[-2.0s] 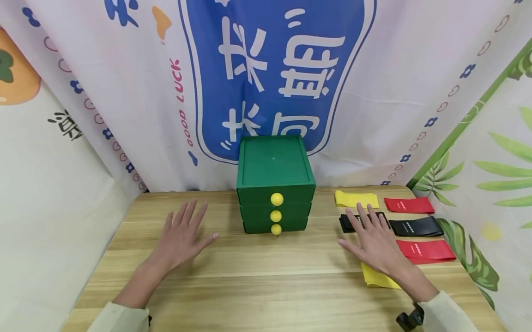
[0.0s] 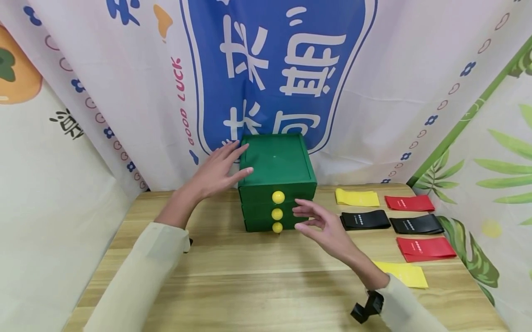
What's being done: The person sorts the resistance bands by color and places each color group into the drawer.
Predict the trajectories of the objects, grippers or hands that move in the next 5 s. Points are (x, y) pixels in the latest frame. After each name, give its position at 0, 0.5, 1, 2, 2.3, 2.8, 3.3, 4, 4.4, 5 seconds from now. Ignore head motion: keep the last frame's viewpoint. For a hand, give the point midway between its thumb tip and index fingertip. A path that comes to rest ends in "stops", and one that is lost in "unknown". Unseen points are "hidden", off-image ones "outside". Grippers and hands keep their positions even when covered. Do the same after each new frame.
green drawer with yellow knob: (278, 193) (278, 193) (278, 193) (278, 193) (278, 197) (280, 208) (281, 220) (282, 230) stops
left hand: (243, 157) (252, 155) (259, 155) (261, 158) unknown
right hand: (288, 212) (277, 206) (273, 201) (270, 199) (271, 204) (273, 216) (275, 228) (276, 239) (284, 244) (312, 259)

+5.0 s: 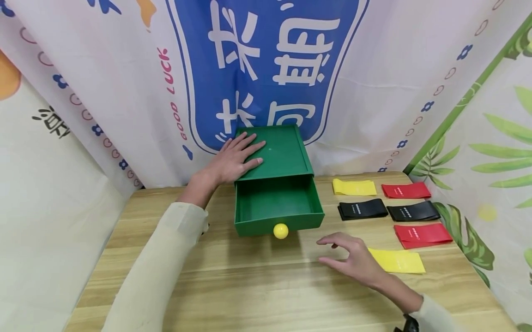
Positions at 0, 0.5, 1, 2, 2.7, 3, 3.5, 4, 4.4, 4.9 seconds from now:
yellow resistance band: (396, 261) (396, 261) (396, 261) (376, 259) (377, 257) (376, 256) (368, 243) (361, 229) (354, 216) (351, 195)
right hand: (310, 252) (340, 252) (355, 259) (356, 261) (357, 251) (359, 245) (363, 232) (360, 217) (359, 203) (357, 181)

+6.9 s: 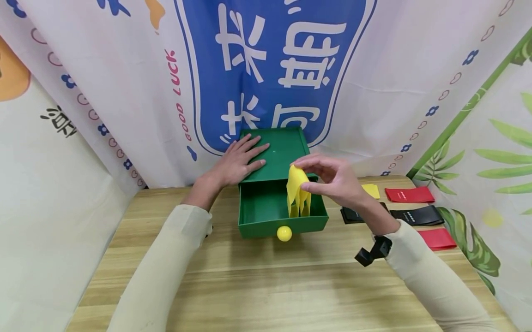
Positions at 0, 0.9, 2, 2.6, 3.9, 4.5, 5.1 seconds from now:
yellow resistance band: (298, 191) (274, 212) stops
yellow resistance band: (371, 191) (371, 191) (371, 191) (371, 191) (371, 191) (342, 189) (343, 190)
right hand: (291, 177) (272, 194) (309, 172) (326, 169) (332, 188) stops

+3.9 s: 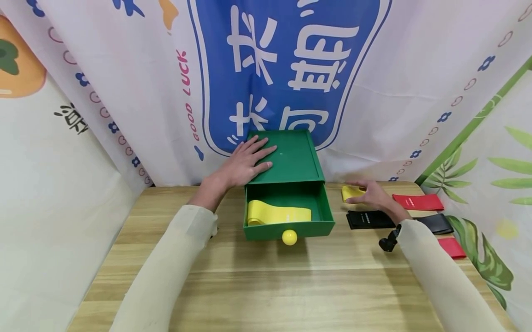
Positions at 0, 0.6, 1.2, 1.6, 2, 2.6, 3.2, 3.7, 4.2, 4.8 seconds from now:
yellow resistance band: (353, 194) (352, 194) (353, 195) (354, 194) (355, 194) (358, 196) (362, 195) (363, 192) (363, 190) (361, 186)
right hand: (338, 192) (337, 194) (337, 193) (338, 193) (342, 190) (345, 189) (348, 186) (351, 181) (351, 177) (351, 174)

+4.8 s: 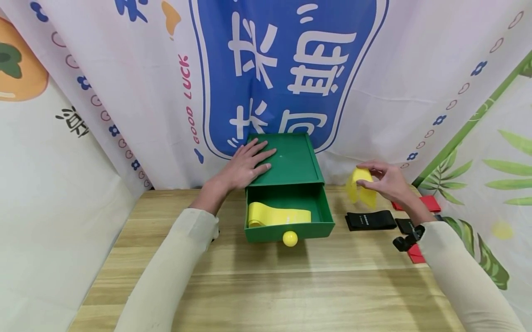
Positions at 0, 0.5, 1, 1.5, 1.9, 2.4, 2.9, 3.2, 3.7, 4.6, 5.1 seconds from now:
yellow resistance band: (361, 186) (356, 178) (360, 170) (366, 166) (357, 164) (349, 172) (331, 181) (321, 185) (297, 200) (303, 205) (303, 205)
right hand: (349, 175) (348, 172) (354, 164) (357, 159) (350, 157) (333, 165) (308, 177) (295, 182) (284, 195) (293, 204) (297, 216)

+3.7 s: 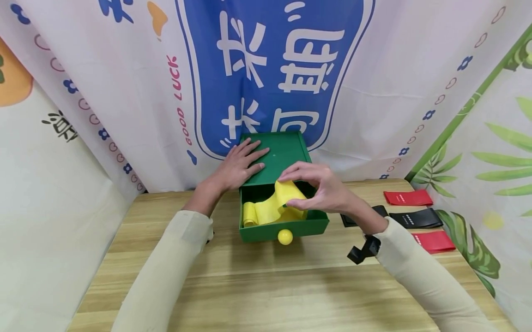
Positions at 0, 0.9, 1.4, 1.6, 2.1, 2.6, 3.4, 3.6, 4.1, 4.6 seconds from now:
green drawer with yellow knob: (284, 230) (284, 230) (284, 230) (284, 230) (284, 230) (284, 230) (283, 227) (283, 224) (281, 211) (280, 203)
right hand: (277, 194) (287, 202) (291, 215) (291, 224) (287, 240) (282, 244) (279, 235) (279, 232) (277, 219) (275, 209)

